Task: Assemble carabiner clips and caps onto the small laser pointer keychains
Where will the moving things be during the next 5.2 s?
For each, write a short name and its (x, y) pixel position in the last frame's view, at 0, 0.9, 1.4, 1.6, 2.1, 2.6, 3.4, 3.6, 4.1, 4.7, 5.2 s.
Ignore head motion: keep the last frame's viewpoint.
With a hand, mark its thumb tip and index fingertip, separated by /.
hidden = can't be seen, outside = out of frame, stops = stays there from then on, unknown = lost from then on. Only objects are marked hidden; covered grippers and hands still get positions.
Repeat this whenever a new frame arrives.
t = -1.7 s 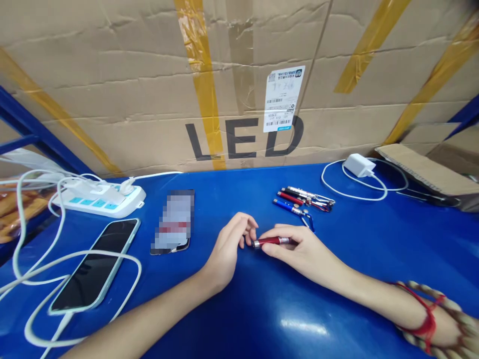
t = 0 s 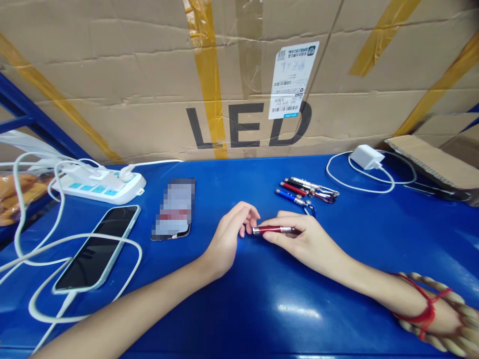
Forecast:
red laser pointer: (272, 230) (270, 233) (272, 234) (273, 235) (273, 234) (272, 232) (268, 230) (271, 216) (288, 202) stops
left hand: (248, 206)/(259, 221) (248, 207)/(259, 222) (249, 207)/(259, 222) (249, 207)/(259, 222) (249, 208)/(259, 222) (249, 208)/(260, 222) (243, 203)/(251, 211) (243, 202)/(250, 210) (248, 206)/(251, 211) (256, 213)/(258, 216) (258, 213)/(258, 216)
right hand: (261, 233)/(253, 230) (261, 235)/(251, 233) (259, 239)/(254, 240) (258, 241)/(255, 241) (259, 240)/(255, 239) (259, 238)/(254, 238) (265, 228)/(258, 231) (274, 219)/(267, 214) (298, 187)/(289, 184) (295, 194)/(291, 198) (383, 258)/(360, 233)

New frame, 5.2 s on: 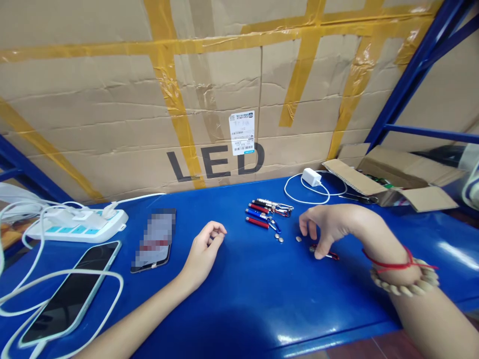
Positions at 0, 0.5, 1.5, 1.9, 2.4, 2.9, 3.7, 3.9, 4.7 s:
red carabiner clip: (329, 255) (329, 255) (244, 245) (234, 249) (229, 240) (216, 234) (219, 236) stops
silver end cap with ring: hidden hidden (244, 254) (239, 252) hidden hidden (227, 234) hidden hidden
left hand: (224, 232)/(226, 235) (225, 232)/(227, 237) (242, 259)/(243, 252) (239, 256)/(241, 253) (234, 250)/(232, 244) (232, 239)/(232, 227) (231, 239)/(230, 246) (230, 239)/(231, 223) (232, 241)/(232, 248)
right hand: (317, 255)/(305, 239) (302, 250)/(287, 244) (250, 255)/(245, 251) (247, 253)/(245, 254) (243, 242)/(241, 241) (242, 239)/(236, 238) (241, 240)/(238, 240) (241, 237)/(237, 236) (242, 234)/(234, 229)

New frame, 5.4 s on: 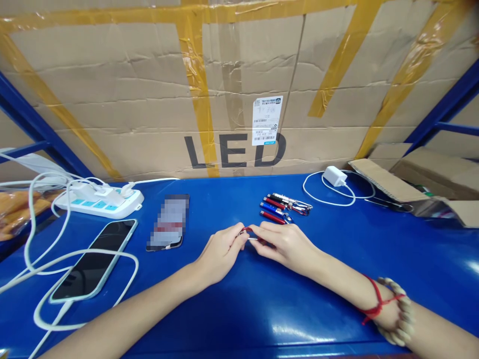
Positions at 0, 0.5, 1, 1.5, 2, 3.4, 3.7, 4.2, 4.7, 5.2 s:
blue laser pointer: (272, 208) (272, 208) (272, 208) (272, 208) (272, 208) (272, 208) (272, 208) (272, 208) (272, 208) (279, 202)
red carabiner clip: (251, 234) (250, 232) (249, 229) (251, 230) (253, 226) (305, 217) hidden hidden hidden hidden
silver end cap with ring: hidden hidden (250, 232) (251, 234) (252, 230) (250, 230) (253, 237) (271, 233) (290, 230) (290, 230)
left hand: (246, 232)/(241, 247) (248, 235)/(244, 249) (252, 237)/(249, 254) (258, 234)/(249, 251) (260, 233)/(251, 248) (256, 235)/(258, 246) (258, 240)/(263, 249) (251, 230)/(253, 228) (245, 228)/(249, 227) (245, 228)/(248, 227)
right hand: (254, 241)/(249, 235) (255, 234)/(250, 233) (257, 235)/(251, 225) (257, 235)/(252, 228) (259, 232)/(252, 225) (308, 218)/(308, 220) (271, 238)/(259, 226) (269, 234)/(268, 234) (283, 214)/(283, 212) (282, 202)/(283, 201)

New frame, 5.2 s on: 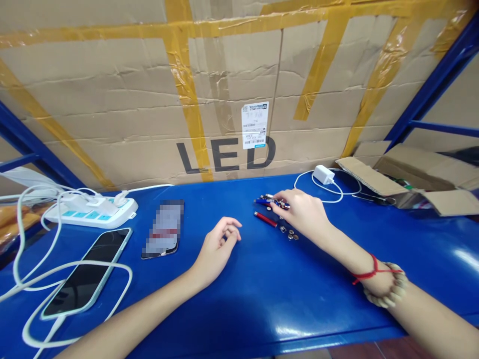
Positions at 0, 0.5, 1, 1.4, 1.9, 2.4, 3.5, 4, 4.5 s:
blue laser pointer: (268, 202) (252, 216) (232, 233) (228, 236) (227, 241) hidden hidden (235, 240) (236, 243)
blue carabiner clip: hidden hidden (253, 222) (248, 226) (246, 235) (247, 239) (245, 240) (246, 227) (244, 226)
left hand: (238, 230)/(241, 228) (246, 230)/(243, 232) (241, 226)/(243, 223) (243, 227)/(246, 232) (243, 230)/(244, 240) (241, 232)/(236, 253) (241, 235)/(235, 254) (246, 237)/(243, 248) (247, 241)/(245, 250)
right hand: (273, 203)/(275, 201) (249, 238)/(242, 231) (253, 229)/(244, 215) (253, 226)/(241, 218) (249, 240)/(240, 227) (251, 244)/(241, 229) (248, 242)/(242, 236) (252, 235)/(242, 221) (252, 234)/(241, 218)

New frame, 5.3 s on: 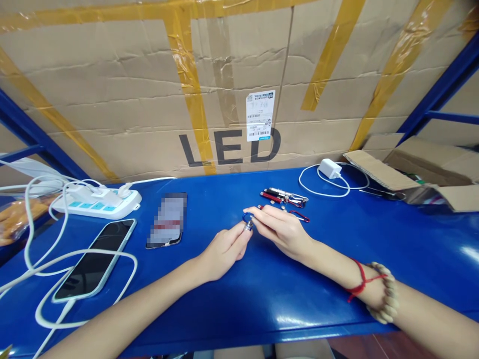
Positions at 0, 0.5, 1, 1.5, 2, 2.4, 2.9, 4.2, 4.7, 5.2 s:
blue laser pointer: (244, 231) (250, 244) (241, 236) (241, 235) (241, 231) (243, 230) (241, 233) (246, 237) (242, 238) (247, 242)
blue carabiner clip: (248, 217) (257, 202) (262, 212) (266, 219) stops
left hand: (252, 230)/(248, 245) (257, 242)/(249, 253) (253, 233)/(247, 242) (251, 232)/(252, 237) (246, 230)/(246, 234) (245, 230)/(244, 232) (247, 230)/(247, 232) (253, 237)/(257, 232) (249, 235)/(256, 231) (253, 244)/(262, 235)
right hand: (256, 224)/(245, 211) (265, 207)/(253, 195) (271, 202)/(265, 197) (258, 212)/(254, 220) (247, 220)/(243, 224) (249, 218)/(243, 223) (246, 220)/(244, 223) (261, 220)/(260, 221) (262, 215)/(261, 215) (278, 200)/(278, 201)

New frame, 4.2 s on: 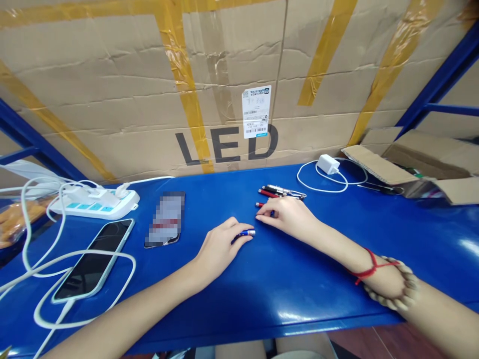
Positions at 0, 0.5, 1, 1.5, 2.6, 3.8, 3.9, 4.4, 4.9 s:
blue laser pointer: (243, 234) (239, 235) (244, 239) (258, 238) stops
left hand: (250, 234)/(255, 229) (246, 232)/(254, 229) (250, 241)/(260, 232) (249, 238)/(263, 236) (250, 233)/(253, 227) (243, 231)/(248, 215) stops
right hand: (259, 217)/(258, 219) (259, 212)/(258, 212) (276, 197)/(276, 198) (270, 202)/(266, 201) (277, 192)/(277, 191) (280, 200)/(277, 193) (281, 202)/(279, 198) (293, 191)/(285, 192) (307, 207)/(300, 206)

